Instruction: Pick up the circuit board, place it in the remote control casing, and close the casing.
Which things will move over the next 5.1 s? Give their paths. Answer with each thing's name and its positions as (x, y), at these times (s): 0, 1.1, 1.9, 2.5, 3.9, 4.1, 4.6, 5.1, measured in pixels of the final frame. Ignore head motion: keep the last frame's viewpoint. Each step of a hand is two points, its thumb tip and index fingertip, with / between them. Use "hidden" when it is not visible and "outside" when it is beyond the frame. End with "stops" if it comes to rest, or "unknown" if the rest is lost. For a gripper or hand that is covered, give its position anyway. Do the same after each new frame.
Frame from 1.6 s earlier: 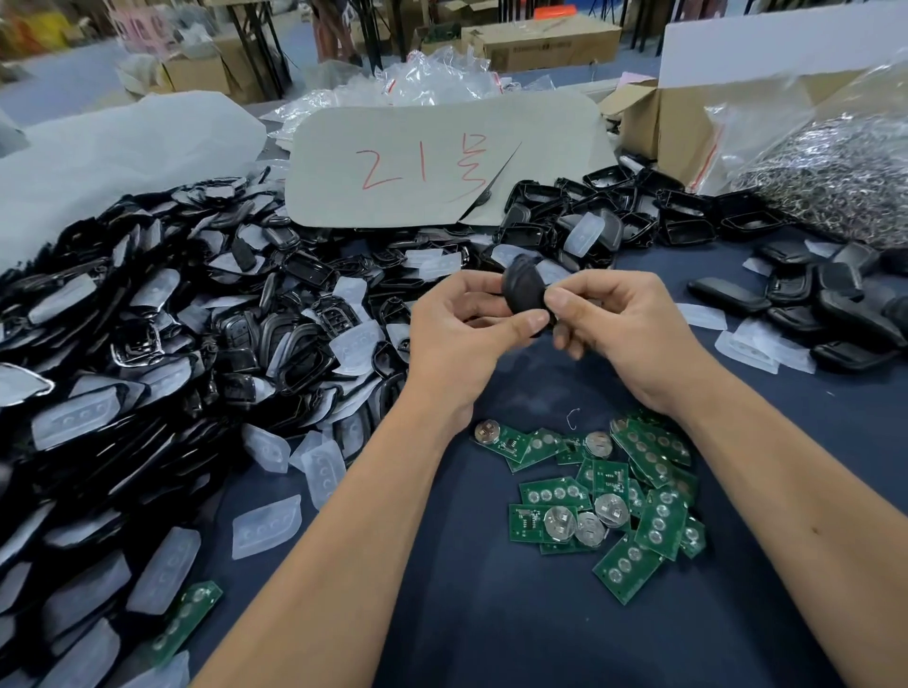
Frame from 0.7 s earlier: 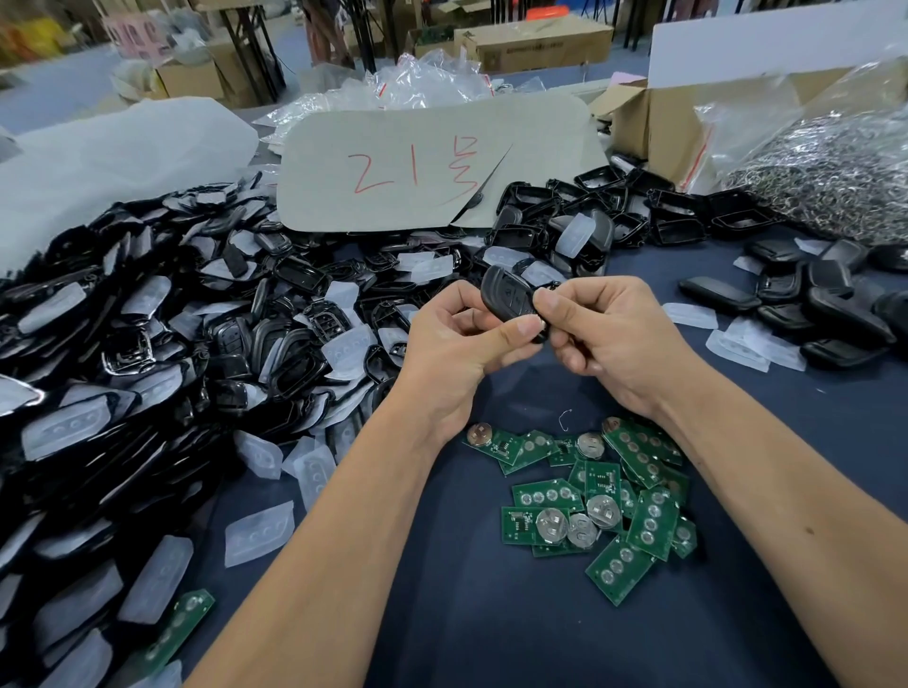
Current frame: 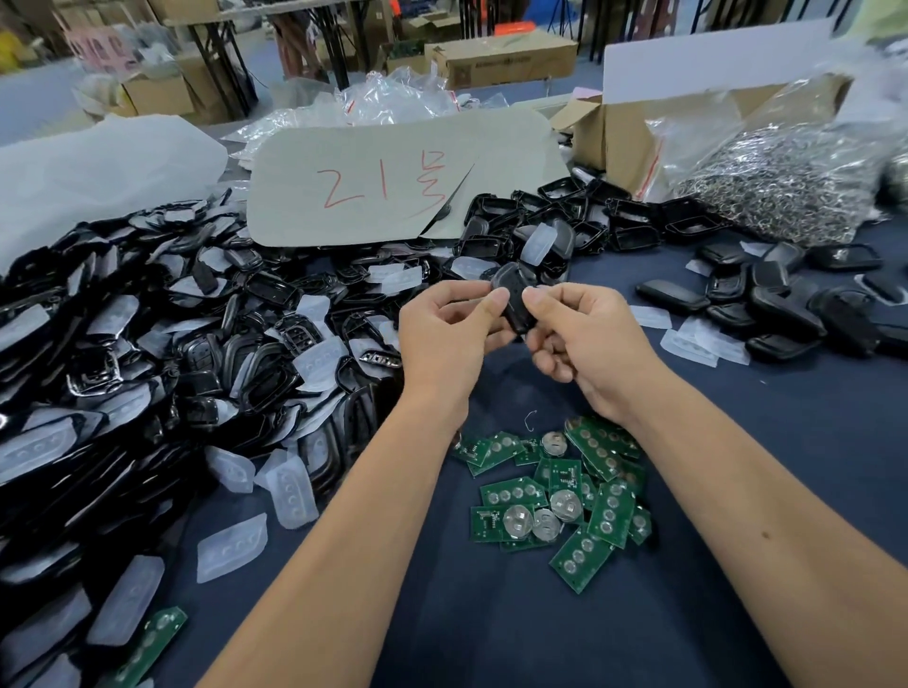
assembled black remote key fob: (515, 295) (739, 280) stops
black remote back casing: hidden hidden (451, 337) (404, 321) (460, 347) (462, 341) (453, 325) (452, 346)
green circuit board: (465, 448) (465, 448) (476, 459) (499, 294) (476, 338) (468, 336) (463, 324) (465, 348)
left hand: (501, 296)/(494, 295) (510, 282)/(518, 300) (467, 348)/(449, 360) (431, 305)/(433, 298) (444, 332)/(466, 330) (470, 338)/(466, 330) (445, 309)/(441, 311) (472, 334)/(476, 329)
right hand: (527, 292)/(526, 316) (535, 344)/(558, 357) (487, 478)/(488, 446) (504, 299)/(479, 284) (481, 321)/(500, 324) (479, 322)/(509, 322) (482, 291)/(503, 325) (486, 293)/(511, 285)

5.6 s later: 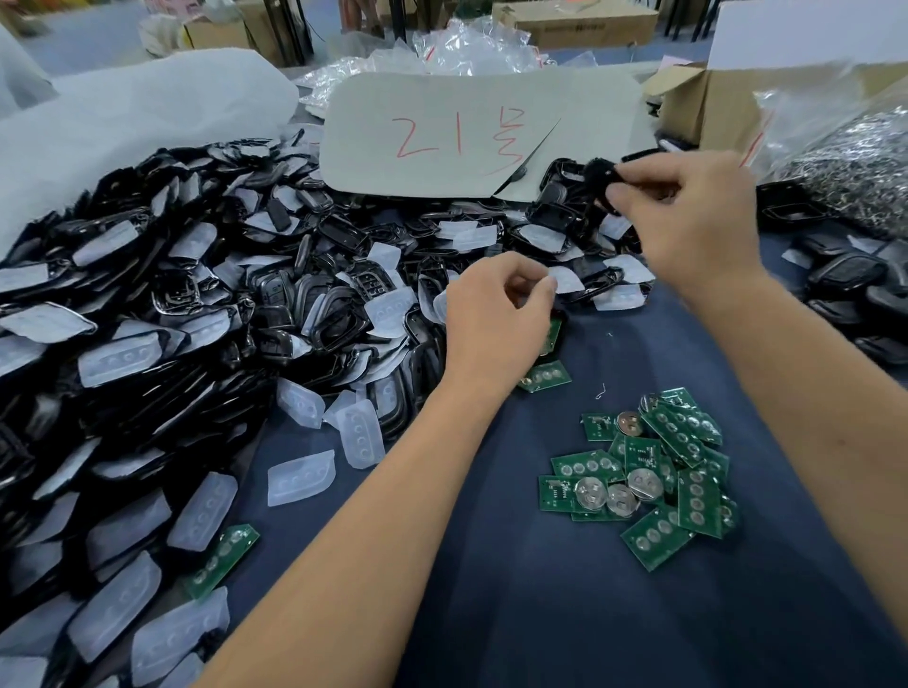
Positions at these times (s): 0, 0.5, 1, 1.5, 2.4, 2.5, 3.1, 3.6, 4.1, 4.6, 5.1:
black remote back casing: (546, 336) (546, 336) (546, 336) (546, 336) (546, 336) (546, 336) (535, 303) (537, 285) (566, 271) (576, 284) (571, 290)
green circuit board: (548, 336) (548, 336) (548, 336) (548, 336) (548, 336) (548, 336) (535, 303) (536, 285) (569, 267) hidden hidden
black remote front cover with button pad: (603, 182) (586, 255) (578, 259) (579, 261) (588, 244) (592, 245) (606, 264) (590, 277) (582, 286) (584, 276) (571, 285)
left hand: (544, 279)/(548, 283) (553, 272)/(563, 264) (547, 273)/(561, 264) (553, 276)/(562, 271) (552, 278)/(564, 264) (557, 284)/(570, 268) (551, 279)/(518, 281) (526, 293)/(516, 270) (558, 289)/(556, 281) (574, 311)/(581, 283) (555, 312)/(556, 280)
right hand: (613, 186)/(607, 170) (599, 266)/(592, 242) (594, 264)/(593, 239) (600, 259)/(596, 237) (567, 253)/(575, 249) (570, 254)/(576, 246) (624, 252)/(594, 240) (602, 271)/(577, 259) (582, 273)/(578, 264) (572, 266)/(584, 275) (576, 299)/(574, 264)

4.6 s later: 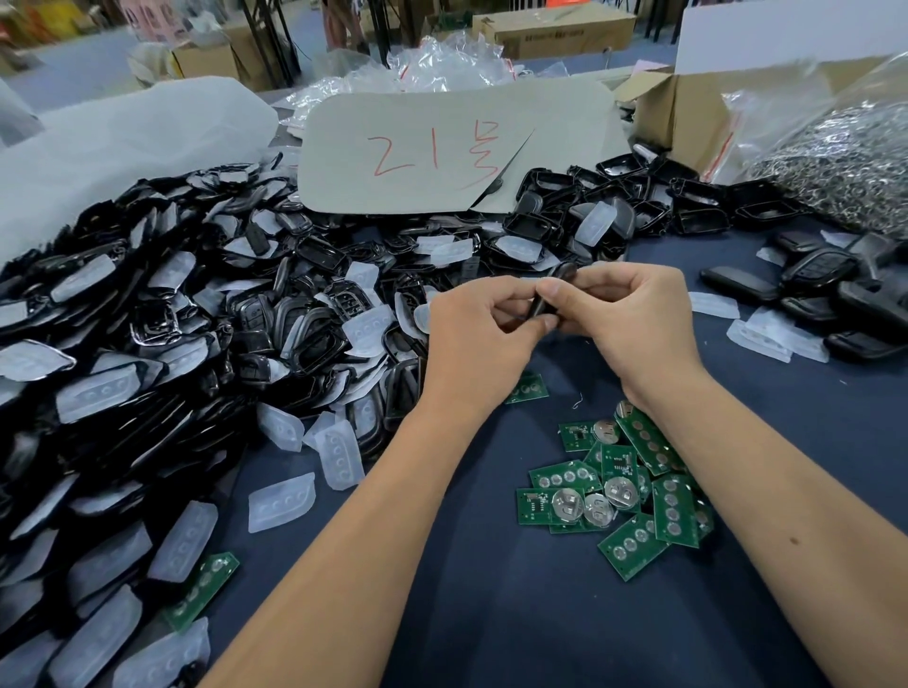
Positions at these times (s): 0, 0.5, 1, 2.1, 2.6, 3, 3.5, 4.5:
black remote back casing: (545, 296) (541, 302) (542, 306) (528, 282) (534, 293) (546, 278) (805, 267) (877, 278)
black remote front cover with button pad: (552, 288) (541, 296) (541, 300) (531, 280) (534, 289) (547, 274) (804, 262) (877, 272)
left hand: (549, 321)/(554, 293) (532, 322)/(530, 291) (525, 324)/(533, 295) (544, 316)/(524, 291) (550, 319)/(536, 292) (546, 296)/(524, 283) (721, 260)/(756, 260) (523, 312)/(525, 307)
right hand: (541, 278)/(557, 285) (550, 308)/(547, 275) (547, 317)/(552, 292) (548, 291)/(552, 263) (558, 270)/(570, 313) (570, 266)/(571, 306) (791, 282)/(769, 280) (617, 311)/(619, 291)

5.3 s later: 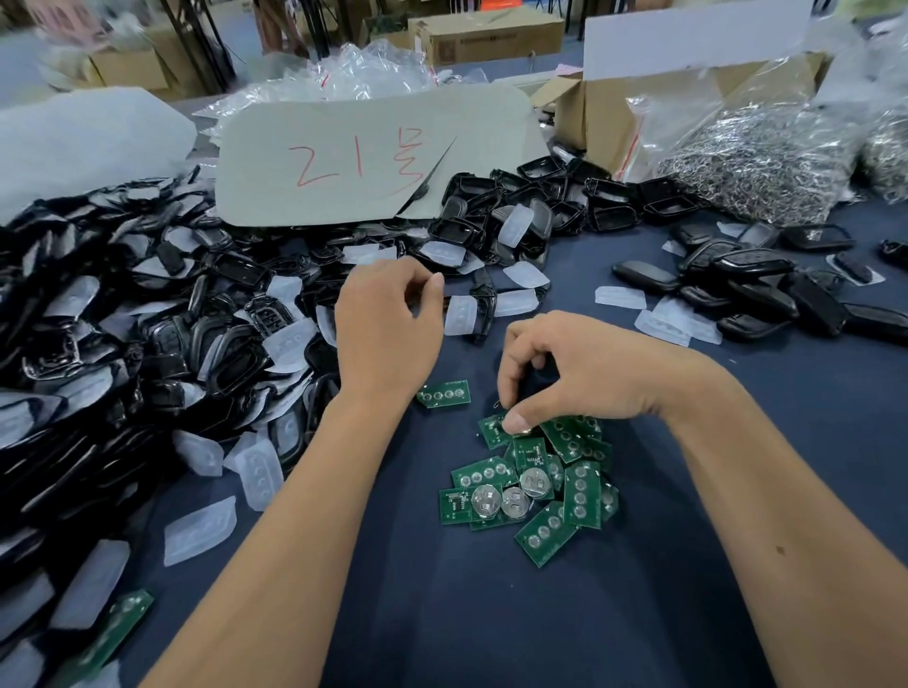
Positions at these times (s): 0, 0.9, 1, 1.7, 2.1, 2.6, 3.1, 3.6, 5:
black remote back casing: hidden (451, 173) (434, 217) (453, 302) (465, 308) (466, 305) (466, 305) (473, 303) (472, 343)
green circuit board: (501, 428) (526, 265) (538, 261) (504, 295) (490, 291) (477, 299) (471, 308) (478, 303) (481, 354)
left hand: (432, 272)/(431, 296) (453, 169)/(465, 171) (443, 199)/(466, 200) (434, 313)/(457, 284) (453, 297)/(476, 305) (449, 292)/(469, 300) (460, 305)/(469, 298) (462, 308)/(468, 301) (479, 325)/(494, 295)
right hand: (503, 428)/(509, 409) (520, 275)/(526, 288) (531, 271)/(514, 283) (521, 279)/(522, 282) (508, 275)/(513, 285) (494, 280)/(501, 291) (483, 292)/(499, 300) (476, 290)/(518, 287) (575, 261)/(569, 288)

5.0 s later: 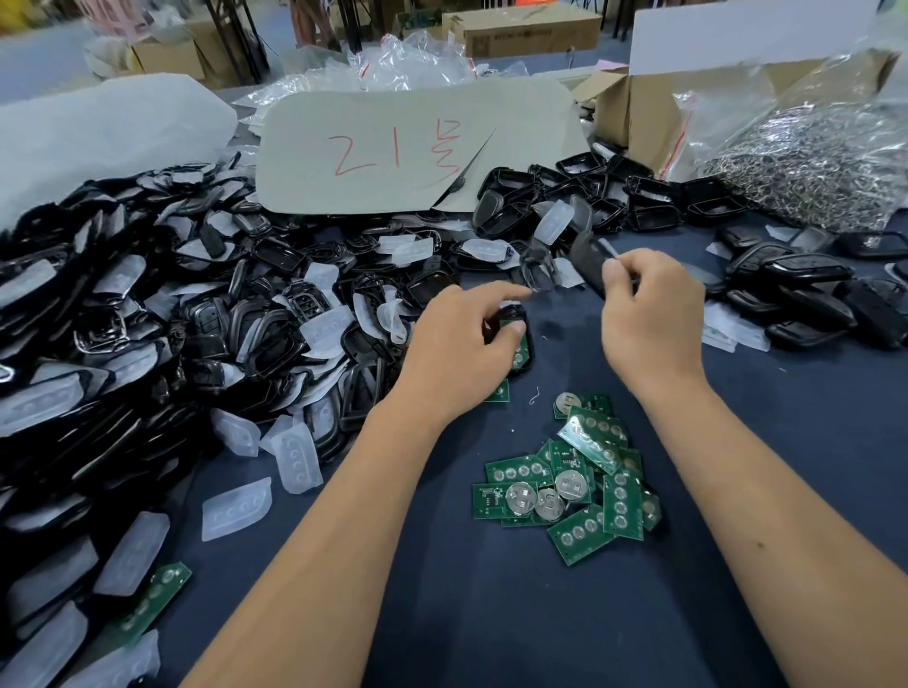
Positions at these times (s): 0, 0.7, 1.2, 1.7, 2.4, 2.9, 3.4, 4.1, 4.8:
black remote front cover with button pad: (596, 262) (518, 295) (533, 291) (529, 300) (507, 295) (526, 269) (526, 280) (533, 280) (531, 272)
left hand: (516, 320)/(533, 290) (487, 295)/(487, 282) (493, 296)/(507, 286) (510, 304)/(501, 294) (476, 284)/(490, 290) (506, 289)/(509, 277) (508, 290)/(510, 289) (514, 288)/(518, 296) (510, 280)/(514, 287)
right hand: (618, 259)/(609, 286) (518, 292)/(512, 280) (536, 286)/(536, 273) (533, 293)/(537, 277) (506, 302)/(509, 296) (536, 269)/(524, 266) (540, 282)/(544, 252) (547, 278)/(550, 249) (539, 280)/(535, 260)

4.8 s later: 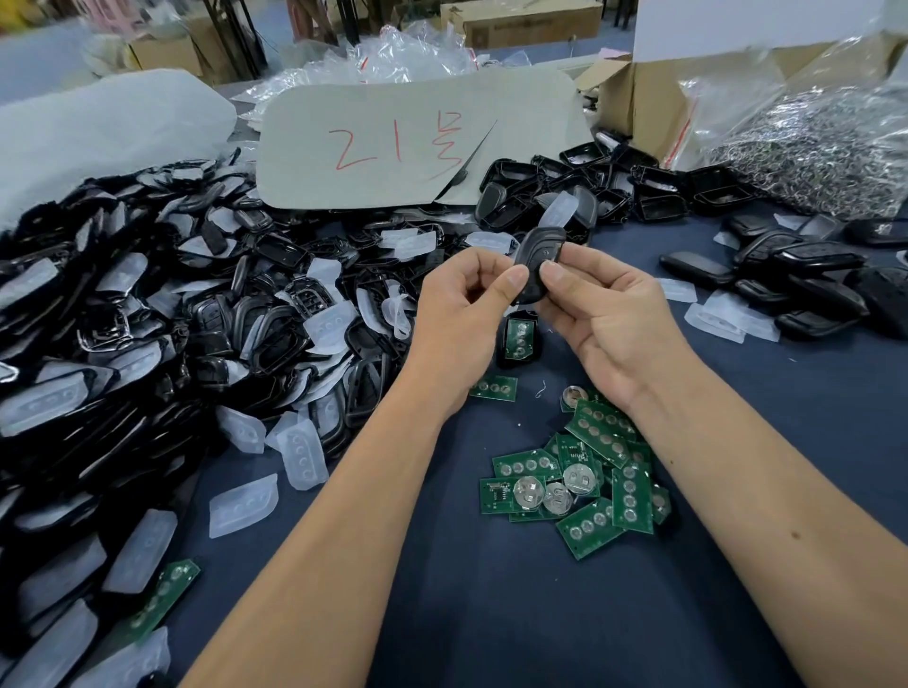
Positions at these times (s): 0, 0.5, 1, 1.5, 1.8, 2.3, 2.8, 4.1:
black remote back casing: (519, 339) (519, 339) (519, 339) (519, 339) (519, 339) (518, 329) (509, 288) (520, 283)
green circuit board: (519, 338) (519, 338) (519, 338) (519, 338) (519, 338) (517, 331) (510, 291) (521, 280)
black remote front cover with button pad: (536, 264) (540, 270) (542, 258) (544, 264) (540, 258) (578, 251) (565, 254) (541, 287)
left hand: (516, 272)/(520, 280) (524, 280)/(529, 268) (520, 287)/(531, 274) (500, 280)/(529, 270) (485, 267)/(521, 260) (538, 325)/(515, 320) (501, 278)/(490, 270) (519, 296)/(515, 280)
right hand: (545, 272)/(541, 252) (556, 276)/(557, 260) (527, 268)/(538, 249) (525, 278)/(535, 236) (520, 271)/(518, 248) (582, 250)/(574, 230) (579, 251)/(558, 233) (536, 279)/(535, 266)

